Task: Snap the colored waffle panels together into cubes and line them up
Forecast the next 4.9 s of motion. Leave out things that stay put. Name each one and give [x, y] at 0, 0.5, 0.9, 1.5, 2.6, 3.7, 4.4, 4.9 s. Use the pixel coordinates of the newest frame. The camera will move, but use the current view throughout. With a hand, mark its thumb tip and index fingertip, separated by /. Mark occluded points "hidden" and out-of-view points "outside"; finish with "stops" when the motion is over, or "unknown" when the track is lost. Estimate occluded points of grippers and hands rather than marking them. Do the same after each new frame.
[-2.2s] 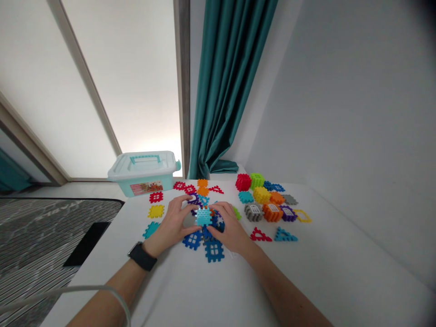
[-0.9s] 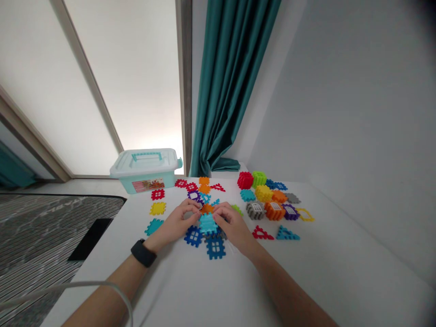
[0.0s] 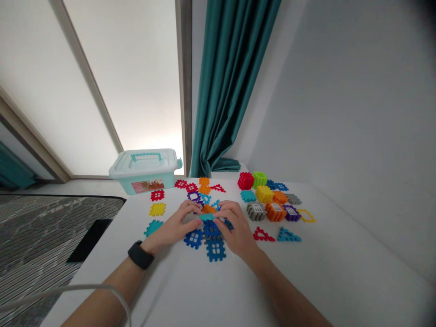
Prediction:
teal solid square waffle panel: [207, 217] [207, 216] [210, 218] [222, 215] [248, 195] stops
left hand: [200, 220]/[203, 218] [199, 228]/[202, 210] [201, 229]/[203, 211] [210, 219]/[216, 207] [241, 194]/[243, 187] stops
right hand: [217, 219]/[214, 219] [213, 227]/[210, 207] [216, 228]/[212, 208] [230, 224]/[225, 204] [266, 190]/[260, 183] [265, 185]/[260, 177] [264, 185]/[259, 178] [262, 187]/[257, 179]

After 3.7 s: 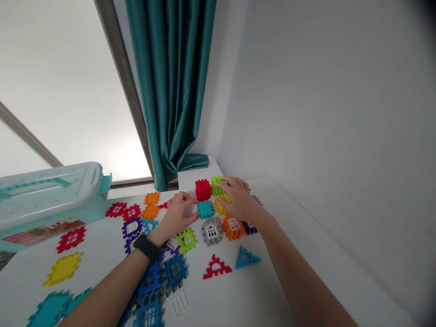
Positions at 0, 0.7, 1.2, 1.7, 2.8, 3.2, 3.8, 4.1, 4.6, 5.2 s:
orange solid square waffle panel: [147, 251] [147, 251] [147, 251] [147, 251] [145, 257] [128, 264] [101, 261] [102, 262] [99, 266] [100, 265]
left hand: [198, 214]/[199, 205] [198, 214]/[200, 204] [197, 212]/[199, 204] [189, 218]/[191, 211] [129, 273]/[139, 268] [117, 282]/[125, 269] [94, 280]/[100, 260] [93, 280]/[101, 261] [97, 277]/[105, 252] [100, 276]/[107, 252]
right hand: [219, 197]/[214, 187] [218, 198]/[213, 188] [215, 201]/[210, 191] [201, 211]/[194, 204] [165, 273]/[154, 266] [155, 284]/[144, 272] [132, 269]/[130, 264] [126, 260]/[129, 246] [130, 258]/[129, 236] [131, 259]/[123, 240]

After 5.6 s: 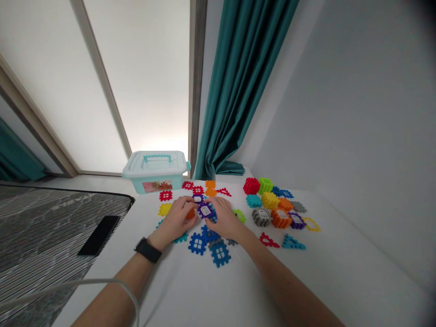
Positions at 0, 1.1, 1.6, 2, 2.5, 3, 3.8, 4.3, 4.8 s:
purple panel with white window: [206, 211] [214, 219] [214, 218] [214, 222] [215, 216] [212, 219] [214, 225] [216, 220] [213, 216]
left hand: [196, 217]/[199, 210] [208, 230]/[210, 213] [207, 230]/[209, 214] [208, 232]/[210, 216] [206, 222]/[205, 220] [203, 217]/[204, 218] [205, 221]/[207, 221] [206, 229]/[206, 221] [203, 219]/[203, 218]
right hand: [208, 219]/[203, 203] [220, 220]/[219, 214] [218, 230]/[215, 210] [218, 233]/[216, 216] [217, 228]/[219, 213] [218, 229]/[216, 213] [217, 237]/[213, 217] [216, 231]/[218, 213] [218, 228]/[218, 213]

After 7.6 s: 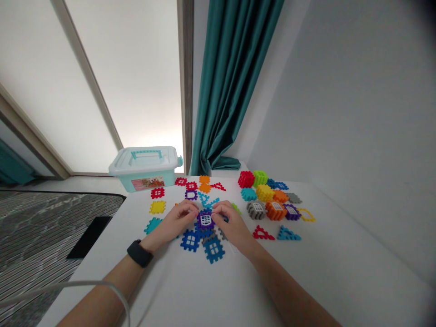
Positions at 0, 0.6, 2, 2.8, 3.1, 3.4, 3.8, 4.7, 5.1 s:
purple panel with white window: [206, 220] [205, 215] [224, 217] [289, 218] [293, 217] [300, 208] [298, 206] [293, 208] [292, 209]
left hand: [199, 211]/[198, 221] [199, 220]/[199, 217] [219, 228]/[217, 211] [280, 229]/[281, 211] [285, 227]/[287, 209] [286, 213]/[284, 202] [279, 208]/[281, 202] stops
right hand: [213, 215]/[213, 219] [213, 218]/[209, 215] [227, 227]/[226, 209] [293, 230]/[296, 215] [297, 227]/[299, 215] [304, 218]/[304, 207] [300, 214]/[299, 209] [295, 216]/[295, 213] [293, 217]/[294, 214]

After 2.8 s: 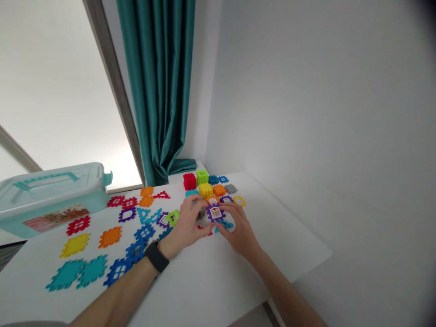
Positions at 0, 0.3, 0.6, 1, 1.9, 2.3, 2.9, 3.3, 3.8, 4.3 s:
purple panel with white window: [215, 213] [221, 210] [228, 199] [230, 196] [228, 199] stops
left hand: [210, 225]/[209, 208] [216, 221]/[215, 204] [216, 207]/[215, 198] [211, 204]/[213, 198] [212, 206]/[214, 199] [212, 206]/[214, 199] [212, 206]/[214, 199] [212, 207]/[214, 200] [210, 212]/[212, 205] [167, 220]/[169, 215]
right hand: [218, 223]/[218, 209] [224, 218]/[223, 207] [232, 207]/[231, 198] [232, 203]/[232, 198] [230, 206]/[230, 203] [229, 207]/[229, 204] [230, 207]/[230, 205] [231, 207]/[230, 204] [225, 210]/[222, 208] [194, 216]/[187, 217]

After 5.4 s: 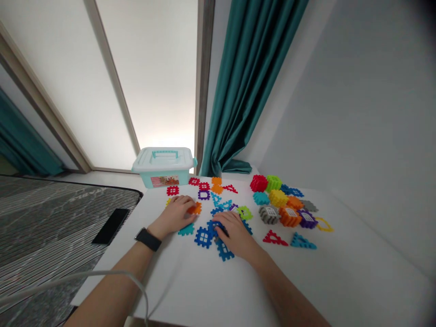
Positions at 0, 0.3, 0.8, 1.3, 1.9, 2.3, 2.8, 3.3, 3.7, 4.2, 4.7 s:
blue four-hole square waffle panel: [215, 227] [215, 227] [215, 227] [214, 219] [216, 219] [217, 218] [217, 218] [217, 216] [216, 220] [218, 216] [215, 216]
left hand: [196, 216]/[197, 210] [198, 216]/[200, 211] [213, 240]/[214, 224] [208, 228]/[211, 214] [208, 230]/[214, 213] [209, 228]/[210, 213] [209, 226]/[211, 211] [210, 227]/[211, 211] [208, 228]/[212, 213] [209, 222]/[207, 217] [204, 213]/[206, 212]
right hand: [217, 227]/[211, 223] [216, 229]/[211, 219] [222, 228]/[216, 222] [220, 229]/[217, 211] [219, 231]/[218, 212] [219, 230]/[219, 210] [220, 228]/[220, 209] [220, 227]/[221, 209] [220, 230]/[218, 213] stops

